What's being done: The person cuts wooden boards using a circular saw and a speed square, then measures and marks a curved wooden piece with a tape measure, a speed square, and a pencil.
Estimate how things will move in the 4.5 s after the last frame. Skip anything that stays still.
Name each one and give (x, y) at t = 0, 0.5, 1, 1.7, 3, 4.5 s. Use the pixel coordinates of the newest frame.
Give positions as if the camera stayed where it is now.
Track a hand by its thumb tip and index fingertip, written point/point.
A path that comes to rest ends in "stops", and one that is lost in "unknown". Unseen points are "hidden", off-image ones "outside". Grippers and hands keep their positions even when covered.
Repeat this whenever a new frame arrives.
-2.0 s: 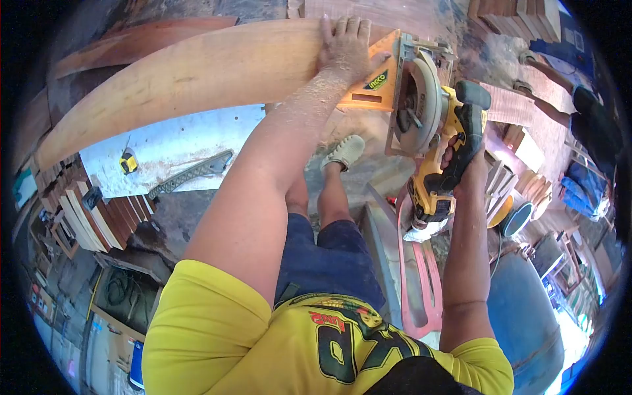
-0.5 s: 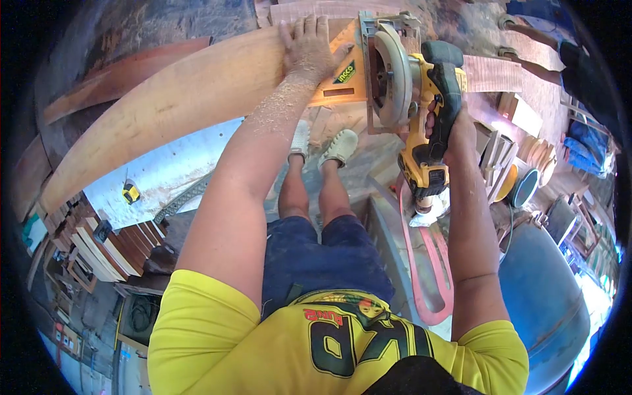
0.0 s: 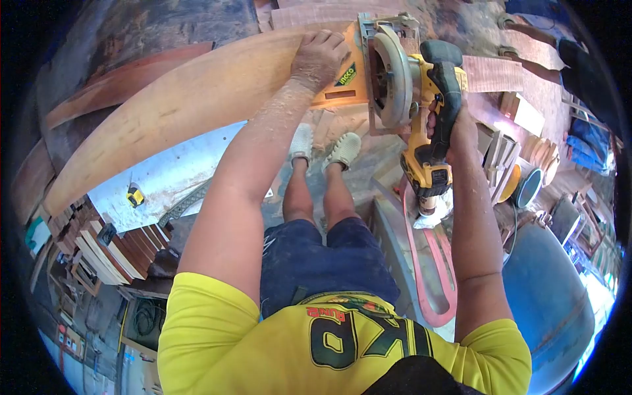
left hand: (353, 58)/(345, 49) (383, 82)/(345, 50) (385, 63)/(341, 46) (383, 53)/(340, 33) (338, 52)/(317, 17) (381, 53)/(340, 40)
right hand: (464, 94)/(432, 105) (463, 92)/(431, 104) (465, 87)/(430, 99) (465, 80)/(431, 93) (465, 78)/(433, 89) (464, 86)/(433, 98)

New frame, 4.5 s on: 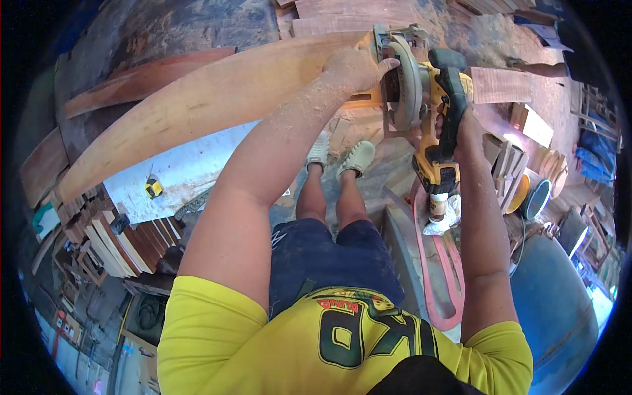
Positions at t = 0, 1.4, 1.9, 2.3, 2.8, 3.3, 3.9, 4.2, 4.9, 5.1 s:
yellow and black circular saw: (427, 101) (427, 84) (424, 80) (422, 72) (423, 62) (429, 46) (490, 173) (486, 199) (474, 196) (474, 196)
orange speed square: (361, 91) (359, 80) (356, 79) (355, 79) (356, 80) (358, 78) (354, 79) (353, 79) (364, 76) (333, 78)
left hand: (395, 64)/(358, 51) (369, 66)/(352, 49) (348, 81)/(355, 47) (349, 80)/(340, 31) (350, 83)/(340, 33) (352, 86)/(344, 34) (346, 83)/(346, 34) (347, 82)/(348, 33) (364, 110)/(353, 69) (331, 111)/(324, 70)
right hand: (470, 95)/(441, 106) (469, 77)/(441, 89) (470, 72)/(441, 84) (469, 67)/(441, 77) (466, 50)/(440, 63) (471, 25)/(441, 38) (502, 177)/(498, 179) (493, 205)/(490, 203) (473, 202)/(457, 203) (455, 190)/(443, 195)

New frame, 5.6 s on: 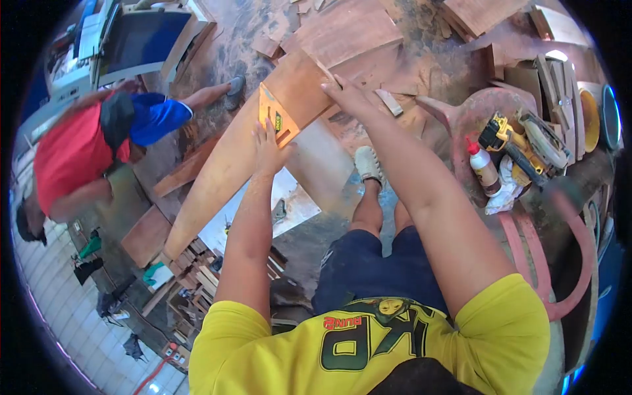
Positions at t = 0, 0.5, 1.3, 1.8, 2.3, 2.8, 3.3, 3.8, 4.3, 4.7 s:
orange speed square: (275, 119) (274, 121) (295, 113) (258, 156) (246, 165) (260, 205) (250, 212) stops
long curved wooden board: (235, 153) (236, 149) (248, 159) (238, 161) (258, 149) stops
yellow tape measure: (231, 232) (231, 232) (231, 232) (231, 232) (228, 228) (229, 229) (227, 242) (249, 215) (276, 183) (296, 173)
wooden pencil: hidden hidden (225, 220) (225, 220) (225, 220) (225, 220) (246, 200) (282, 169) (323, 166) (340, 150)
left hand: (293, 145)/(266, 119) (293, 150)/(265, 121) (281, 149)/(258, 131) (215, 210)/(203, 206) (230, 223)/(221, 222) (229, 229)/(225, 227) (222, 236)/(221, 234) (236, 207)/(245, 197) (254, 171)/(279, 160) (287, 168)/(299, 156)
right hand: (324, 83)/(334, 76) (327, 93)/(339, 92) (297, 146)/(283, 125) (251, 191)/(237, 174) (235, 206)/(219, 195) (247, 235)/(242, 233) (224, 239)/(223, 223) (260, 188)/(263, 184) (298, 186)/(299, 175) (308, 171)/(309, 170)

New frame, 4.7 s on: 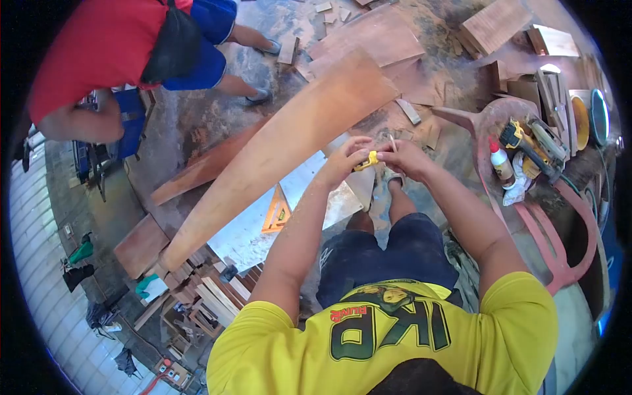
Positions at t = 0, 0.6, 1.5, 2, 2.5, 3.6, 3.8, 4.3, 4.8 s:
yellow tape measure: (365, 159) (288, 197) (294, 172) (300, 158) (253, 197) (240, 211) stops
wooden pencil: (393, 144) (402, 121) (414, 87) hidden hidden (295, 180) (299, 179) (335, 186) (337, 179)
left hand: (366, 151)/(369, 143) (299, 190)/(300, 190) (303, 168)/(302, 169) (307, 155)/(306, 156) (262, 192)/(263, 192) (243, 207)/(239, 208) stops
right hand: (379, 157)/(377, 157) (392, 100)/(390, 98) (391, 92)/(393, 90) (402, 84)/(405, 89) (395, 89)/(400, 92) (272, 190)/(274, 187) (276, 189)/(277, 188) (306, 195)/(304, 195) (306, 193)/(305, 193)

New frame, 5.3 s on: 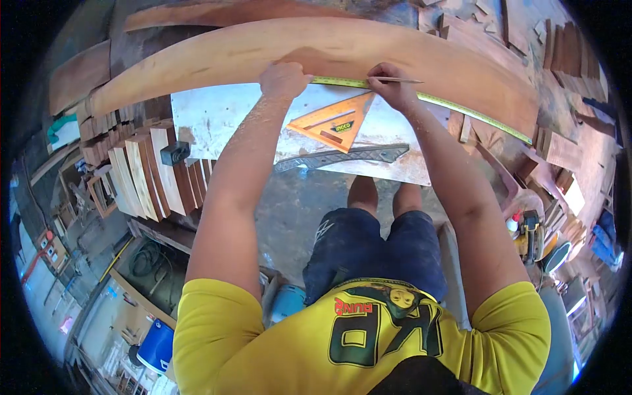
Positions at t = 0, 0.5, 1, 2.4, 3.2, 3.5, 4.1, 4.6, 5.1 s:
yellow tape measure: (297, 79) (300, 77) (299, 77) (296, 79) (296, 79) (297, 79) (297, 79) (299, 112) (317, 205)
wooden pencil: (397, 80) (380, 92) (402, 83) (392, 82) (392, 82) (393, 82) (507, 152) (528, 147) (513, 181)
left hand: (310, 77)/(297, 75) (314, 78)/(303, 72) (311, 78)/(299, 73) (309, 77)/(296, 74) (309, 78)/(296, 73) (309, 78)/(296, 74) (309, 77)/(296, 74) (318, 110)/(305, 110) (331, 210)/(327, 191)
right hand: (370, 80)/(371, 78) (392, 119)/(384, 96) (394, 72)/(380, 66) (369, 81)/(375, 81) (370, 81)/(376, 81) (369, 81)/(375, 81) (506, 134)/(512, 133) (526, 142)/(525, 142) (509, 167)/(504, 170)

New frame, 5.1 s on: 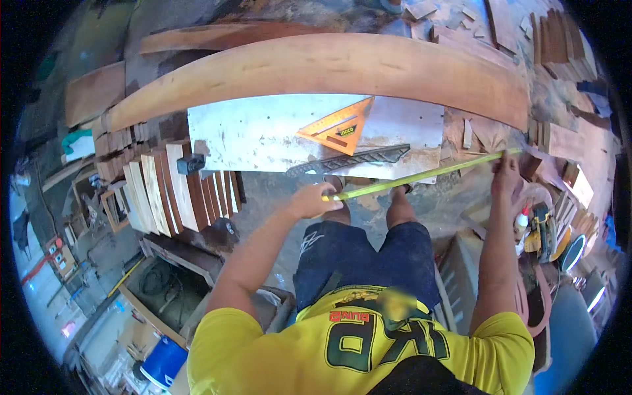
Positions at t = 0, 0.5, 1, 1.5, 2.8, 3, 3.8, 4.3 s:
orange speed square: (341, 127) (341, 127) (334, 131) (339, 83) (345, 71) stops
yellow tape measure: (324, 198) (246, 158) (249, 140) hidden hidden hidden hidden hidden
wooden pencil: (512, 164) (338, 152) (355, 145) (369, 115) (371, 141) (378, 131) (379, 74) (367, 47)
left hand: (338, 206)/(334, 191) (262, 166)/(253, 150) (306, 160)/(309, 127) (324, 110)/(329, 81) (328, 96)/(334, 71) (331, 97)/(335, 71) (333, 96)/(333, 70) (334, 96)/(334, 65)
right hand: (506, 151)/(503, 155) (351, 129)/(344, 131) (342, 143)/(348, 148) (355, 108)/(354, 111) (383, 116)/(371, 114) (394, 119)/(381, 119) (376, 77)/(379, 65) (363, 50)/(366, 40)

